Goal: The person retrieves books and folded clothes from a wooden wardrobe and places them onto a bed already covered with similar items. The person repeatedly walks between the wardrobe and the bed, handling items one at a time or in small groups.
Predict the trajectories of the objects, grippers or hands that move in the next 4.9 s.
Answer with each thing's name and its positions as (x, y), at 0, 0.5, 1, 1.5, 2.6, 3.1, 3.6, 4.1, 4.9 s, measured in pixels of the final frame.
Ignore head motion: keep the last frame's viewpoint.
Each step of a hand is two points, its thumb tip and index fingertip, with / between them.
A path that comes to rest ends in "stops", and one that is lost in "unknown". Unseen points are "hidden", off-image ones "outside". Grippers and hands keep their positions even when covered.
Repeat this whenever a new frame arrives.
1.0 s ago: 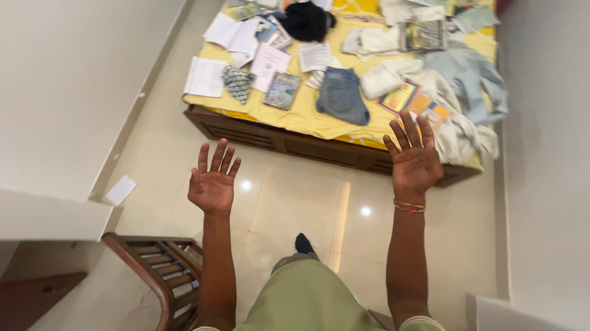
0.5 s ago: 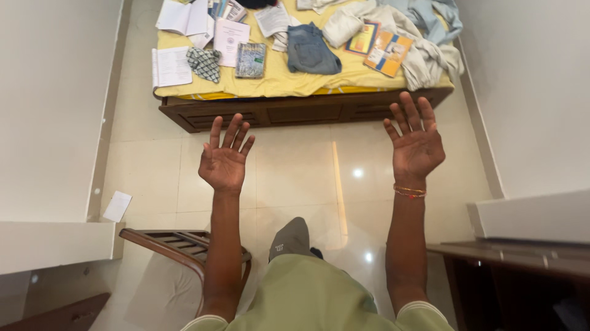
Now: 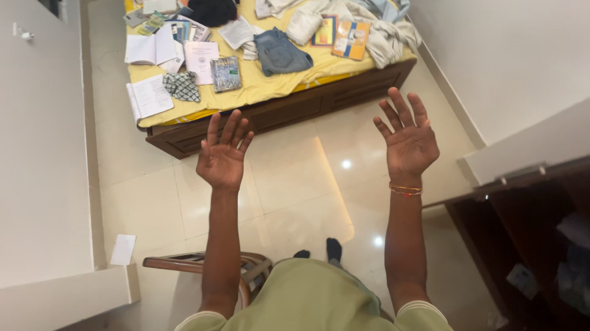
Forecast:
left hand: (201, 141)/(216, 114) (259, 138)/(282, 116) (378, 161)/(405, 151) (496, 201)/(517, 196) outside outside outside outside outside
right hand: (430, 121)/(413, 94) (513, 224)/(502, 180) outside outside outside outside outside outside outside

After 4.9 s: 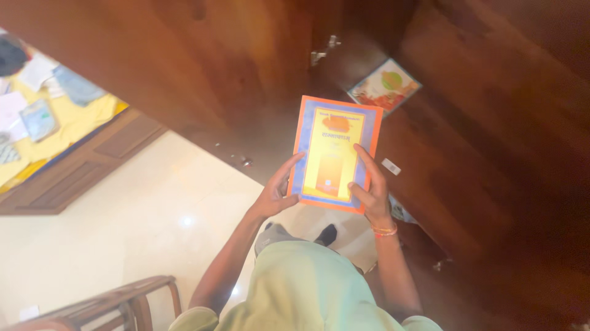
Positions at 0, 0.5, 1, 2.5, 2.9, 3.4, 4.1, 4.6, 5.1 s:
yellow book with orange and blue border: (335, 154) (244, 184) (126, 215) outside outside outside (37, 93) (30, 90) (30, 90)
left hand: (299, 200)/(302, 156) (212, 241)/(210, 195) (121, 276)/(101, 236) outside outside outside (35, 111)/(33, 104) (2, 107)/(8, 104) outside
right hand: (353, 188)/(356, 149) (262, 216)/(260, 175) (149, 235)/(132, 201) outside outside (18, 90)/(4, 82) (57, 97)/(48, 91) (28, 77)/(33, 74) outside

